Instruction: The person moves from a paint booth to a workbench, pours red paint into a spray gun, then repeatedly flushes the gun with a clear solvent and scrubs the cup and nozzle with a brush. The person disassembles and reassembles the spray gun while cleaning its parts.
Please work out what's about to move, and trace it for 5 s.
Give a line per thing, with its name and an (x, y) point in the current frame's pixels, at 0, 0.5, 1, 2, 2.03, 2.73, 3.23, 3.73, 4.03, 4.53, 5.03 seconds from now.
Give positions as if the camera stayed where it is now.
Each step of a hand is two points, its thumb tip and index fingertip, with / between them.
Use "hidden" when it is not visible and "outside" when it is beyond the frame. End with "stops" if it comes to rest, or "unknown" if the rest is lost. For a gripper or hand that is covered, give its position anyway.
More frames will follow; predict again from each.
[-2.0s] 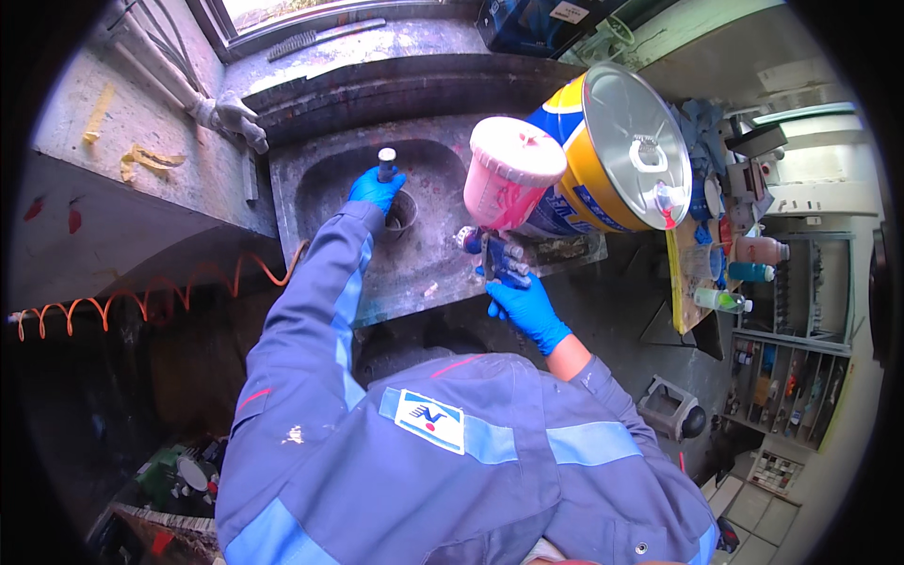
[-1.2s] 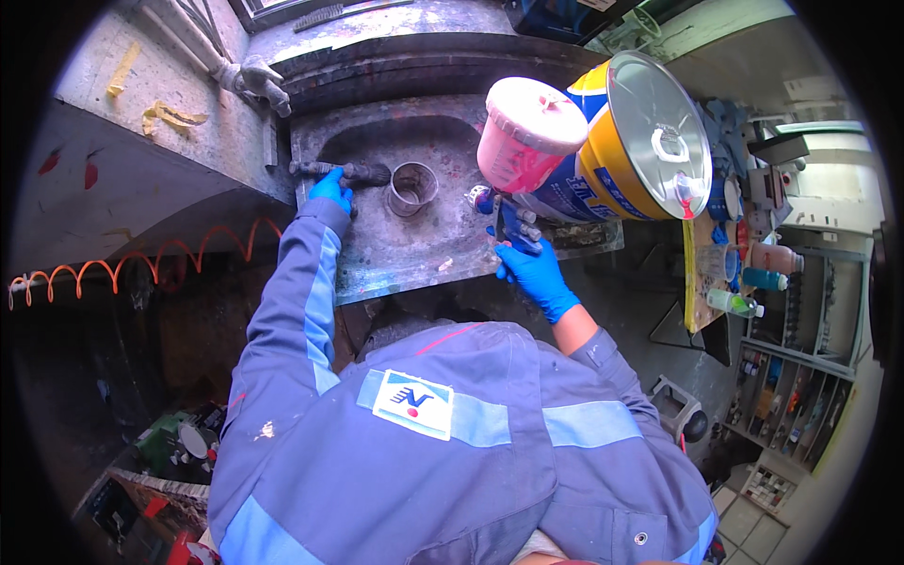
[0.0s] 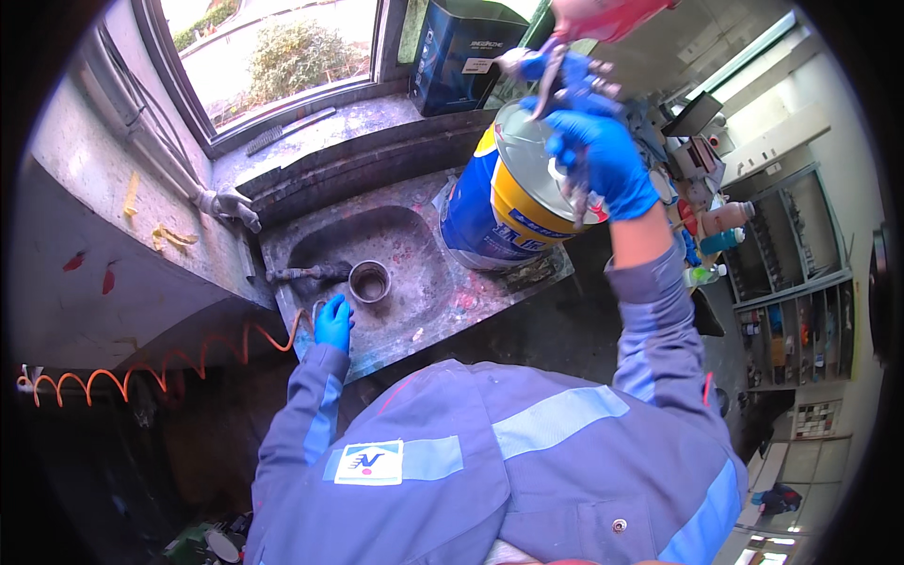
spray gun with pink cup: (572, 56) outside outside outside outside outside outside outside (392, 191) (398, 259) (401, 250)
round pink-stained cup lid: hidden hidden hidden hidden hidden hidden hidden hidden (389, 89) (375, 204) (331, 217)
left hand: (343, 302)/(343, 296) (314, 350)/(311, 338) (314, 368)/(309, 358) (314, 377)/(310, 365) (314, 377)/(310, 366) (314, 377)/(310, 368) (312, 375)/(308, 366) (313, 322)/(264, 279) (370, 180)/(325, 20) (397, 251)/(346, 147) (350, 187)/(343, 215)
right hand: (555, 132)/(548, 140) (567, 5)/(563, 10) outside/(521, 9) (518, 5)/(514, 5) (517, 6)/(513, 5) (515, 12)/(509, 10) (518, 12)/(510, 7) (502, 45)/(495, 50) (401, 245)/(395, 234) (424, 287)/(399, 265) (431, 282)/(426, 251)

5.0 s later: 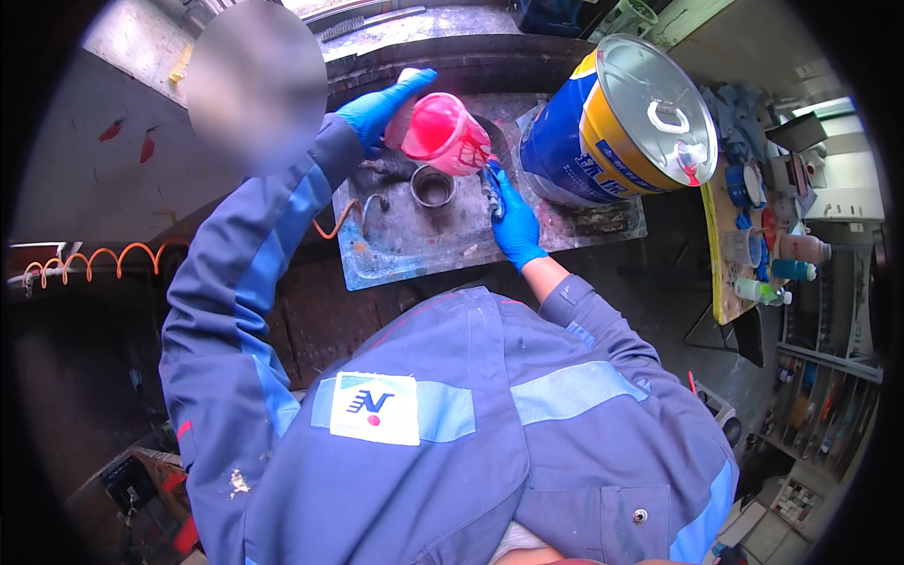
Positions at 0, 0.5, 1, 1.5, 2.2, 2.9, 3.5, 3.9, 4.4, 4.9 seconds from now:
spray gun with pink cup: (473, 158) (517, 207) (549, 216) (544, 218) outside outside outside (736, 53) (701, 333) (623, 369)
round pink-stained cup lid: (403, 107) (420, 183) (428, 189) (431, 184) stops
left hand: (427, 77)/(416, 109) (403, 169)/(410, 175) (401, 185)/(405, 192) (412, 186)/(412, 188) (380, 226)/(380, 212) (340, 261)/(334, 247) (332, 264)/(325, 247) (358, 209)/(353, 174) (688, 128)/(674, 111) (649, 84)/(653, 74)
right hand: (497, 198)/(499, 165) (527, 239)/(534, 210) (545, 256)/(556, 232) (542, 254)/(555, 227) (732, 39)/(732, 40) unknown

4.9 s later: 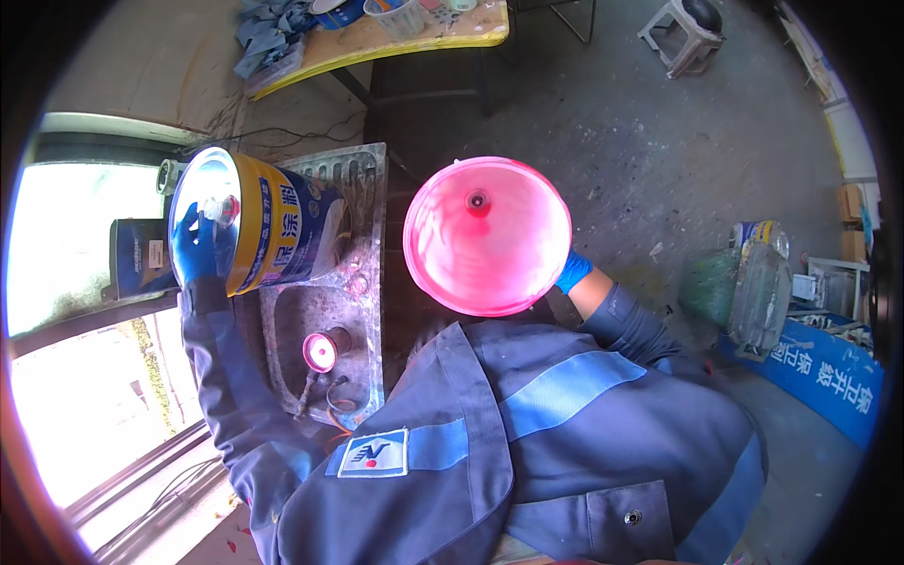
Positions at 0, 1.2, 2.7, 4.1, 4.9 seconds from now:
spray gun with pink cup: (492, 240) (506, 224) (470, 221) (291, 385) (364, 451)
large blue and yellow solvent drum: (254, 223) (336, 230) (288, 213) (238, 243) (238, 243)
left hand: (201, 214)/(196, 200) (325, 202)/(339, 187) (261, 190)/(270, 172) (312, 365)/(307, 358) (389, 456)/(377, 458)
right hand: (503, 230)/(496, 198) (542, 246)/(540, 212) (502, 235)/(495, 203) (347, 385)/(307, 366) (317, 390)/(312, 382)

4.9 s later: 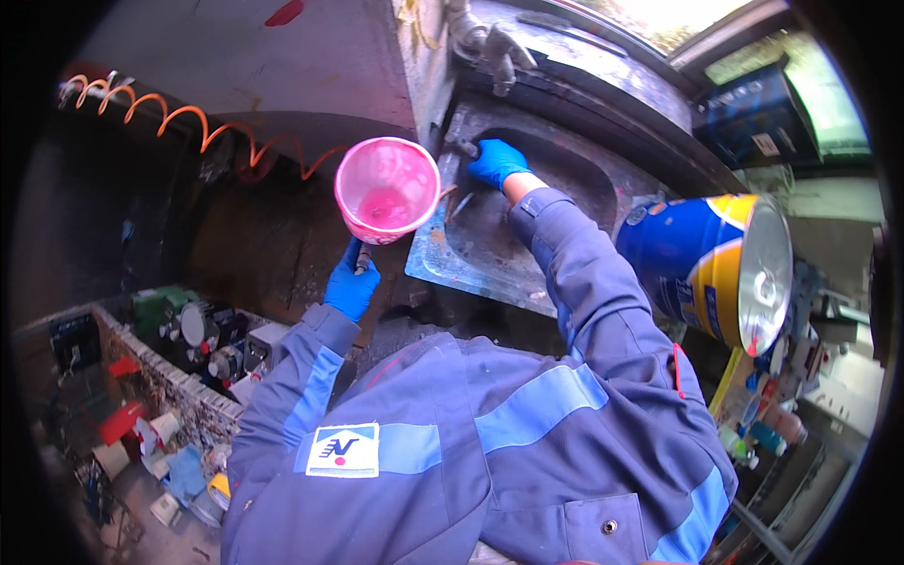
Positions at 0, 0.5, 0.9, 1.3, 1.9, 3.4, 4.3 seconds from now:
spray gun with pink cup: (376, 219) (406, 221) (469, 195) (483, 188) (485, 190) (483, 185) (492, 193)
round wooden-handled brush: (477, 153) (620, 162) (583, 178) (582, 170) (586, 185) (647, 206) (662, 230)
left hand: (371, 264)/(361, 235) (390, 274)/(377, 232) (436, 236)/(442, 192) (447, 232)/(456, 194) (446, 230)/(453, 190) (450, 219)/(452, 183) (460, 219)/(459, 191)
right hand: (472, 164)/(479, 154) (622, 156)/(623, 147) (562, 189)/(562, 176) (554, 167)/(556, 163) (563, 176)/(562, 177) (645, 219)/(647, 198) (655, 244)/(652, 221)

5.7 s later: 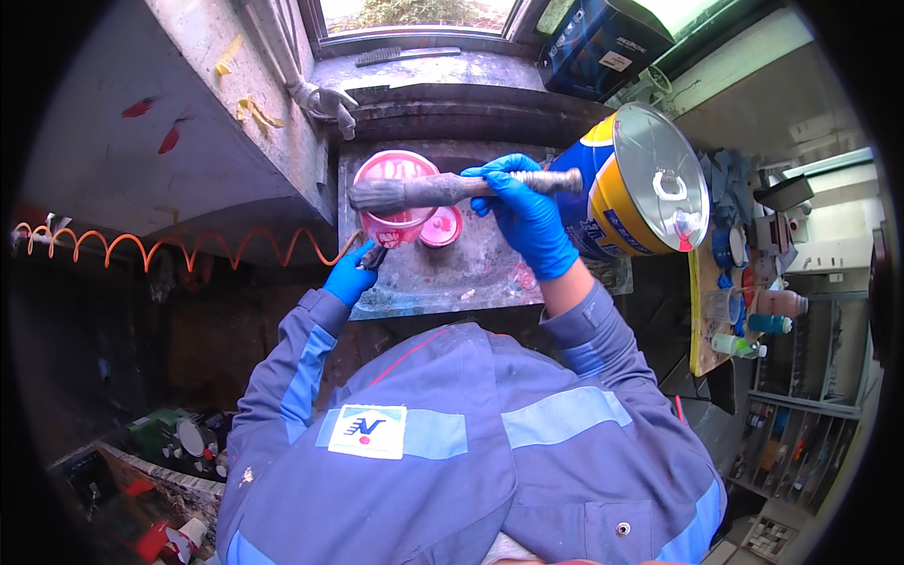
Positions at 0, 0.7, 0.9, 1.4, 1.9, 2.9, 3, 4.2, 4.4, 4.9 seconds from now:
spray gun with pink cup: (384, 226) (382, 230) (382, 231) (381, 234) (358, 240) (367, 243) (368, 243) (402, 211) (396, 213) (411, 201)
round wooden-handled brush: (463, 188) (497, 191) (490, 179) (440, 184) (482, 163) (482, 219) (483, 219) (451, 235) (472, 252) (451, 232)
left hand: (372, 273)/(380, 246) (354, 267)/(360, 232) (359, 262)/(361, 230) (362, 276)/(362, 241) (350, 286)/(328, 251) (356, 262)/(325, 253) (356, 262)/(325, 252) (392, 223)/(374, 243) (395, 220)/(378, 236) (396, 214)/(376, 224)
right hand: (495, 175)/(490, 168) (510, 173)/(501, 167) (497, 197)/(476, 181) (428, 204)/(421, 195) (499, 150)/(490, 147) (475, 222)/(475, 214) (475, 222)/(475, 214) (445, 243)/(448, 228) (460, 255)/(465, 242) (447, 242)/(453, 227)

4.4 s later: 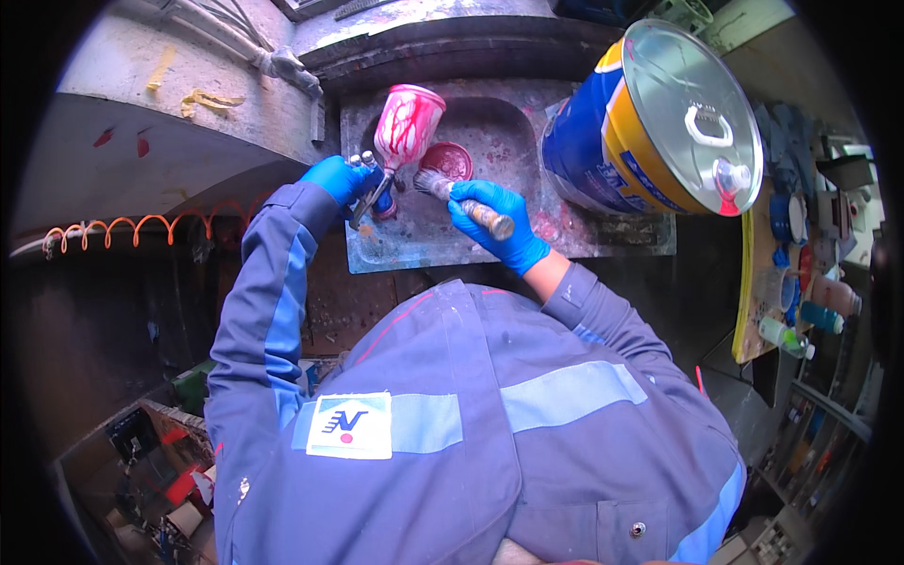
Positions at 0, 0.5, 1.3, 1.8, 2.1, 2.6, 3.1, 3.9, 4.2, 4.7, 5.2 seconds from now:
spray gun with pink cup: (390, 162) (409, 148) (395, 136) (397, 132) (401, 132) (403, 136) (403, 142) (395, 144) (387, 142) (380, 145) (380, 143)
round wooden-handled brush: (463, 202) (436, 181) (477, 182) (486, 155) (481, 150) (499, 133) (497, 116) (471, 209) (474, 209) (503, 167) (491, 152)
left hand: (386, 170)/(374, 187) (392, 163)/(375, 174) (376, 149)/(377, 163) (374, 149)/(375, 156) (380, 154)/(379, 156) (370, 152)/(372, 157) (370, 149)/(369, 158) (375, 159)/(401, 169) (372, 155)/(390, 166) (378, 166)/(382, 178) (370, 175)/(371, 183)
right hand: (450, 206)/(453, 191) (433, 193)/(437, 175) (478, 183)/(481, 177) (496, 147)/(494, 147) (479, 147)/(482, 145) (492, 117)/(493, 123) (488, 97)/(492, 106) (464, 232)/(467, 212) (469, 216)/(475, 205) (502, 157)/(501, 157) (502, 138)/(499, 142)

